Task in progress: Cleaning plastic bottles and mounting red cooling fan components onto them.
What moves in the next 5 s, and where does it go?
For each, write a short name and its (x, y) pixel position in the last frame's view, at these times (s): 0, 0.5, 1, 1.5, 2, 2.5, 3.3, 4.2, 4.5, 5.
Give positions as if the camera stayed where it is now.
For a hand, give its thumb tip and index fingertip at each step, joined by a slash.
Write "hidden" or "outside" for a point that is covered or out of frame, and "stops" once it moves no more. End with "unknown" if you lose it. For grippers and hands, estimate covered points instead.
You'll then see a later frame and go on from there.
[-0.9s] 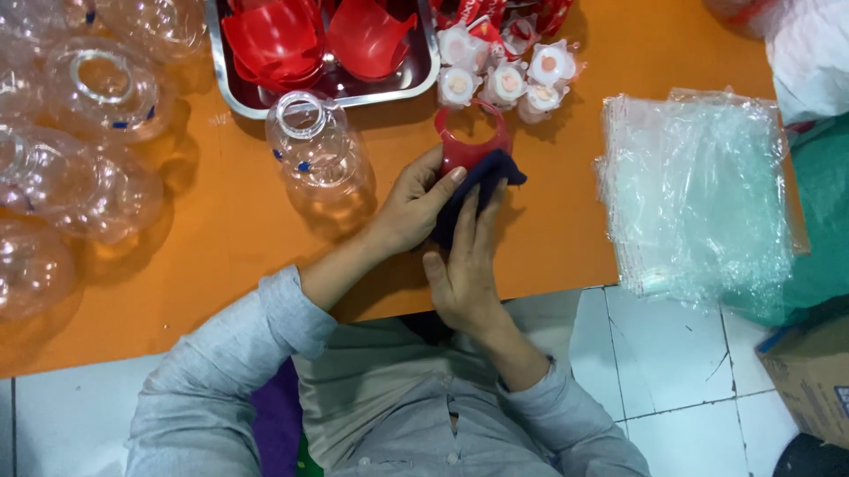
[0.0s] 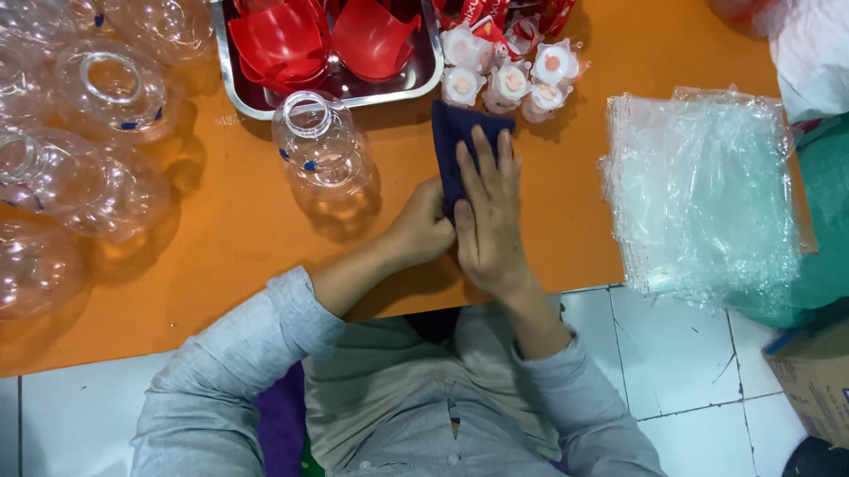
red curved plastic component: (481, 148) (482, 150) (478, 150) (475, 157) (478, 160) (492, 169) (445, 188) (445, 195) (444, 189) (436, 190)
dark navy cloth: (470, 148) (516, 144) (502, 151) (476, 179) (500, 163) (545, 155) (455, 208) (445, 223) (449, 196) (440, 175)
left hand: (472, 187)/(487, 182) (483, 182)/(501, 161) (463, 160)/(484, 151) (461, 160)/(473, 158) (460, 163)/(477, 149) (463, 156)/(482, 151) (431, 140)/(479, 153) (429, 134)/(487, 172) (422, 140)/(452, 174) (417, 127)/(450, 163)
right hand: (460, 198)/(459, 144) (503, 185)/(530, 134) (485, 195)/(514, 142) (432, 238)/(449, 191) (473, 214)/(513, 161) (511, 199)/(517, 165) (459, 222)/(452, 208) (421, 224)/(424, 207) (453, 193)/(444, 170) (431, 173)/(431, 167)

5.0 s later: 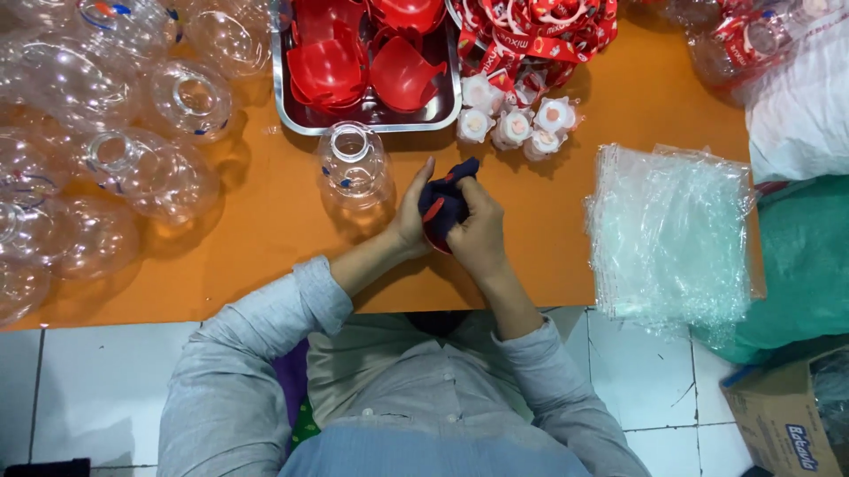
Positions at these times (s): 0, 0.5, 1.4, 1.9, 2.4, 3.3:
dark navy cloth: (448, 201) (447, 210) (452, 168) (446, 197) (438, 202) (456, 216)
left hand: (433, 159)/(457, 191) (424, 152)/(479, 192) (425, 144)/(452, 178) (422, 143)/(453, 185) (421, 143)/(476, 184) (428, 147)/(466, 165)
right hand: (441, 198)/(442, 194) (428, 209)/(437, 208) (456, 175)/(456, 159) (452, 221)/(434, 194) (430, 234)/(430, 226) (472, 185)/(481, 161)

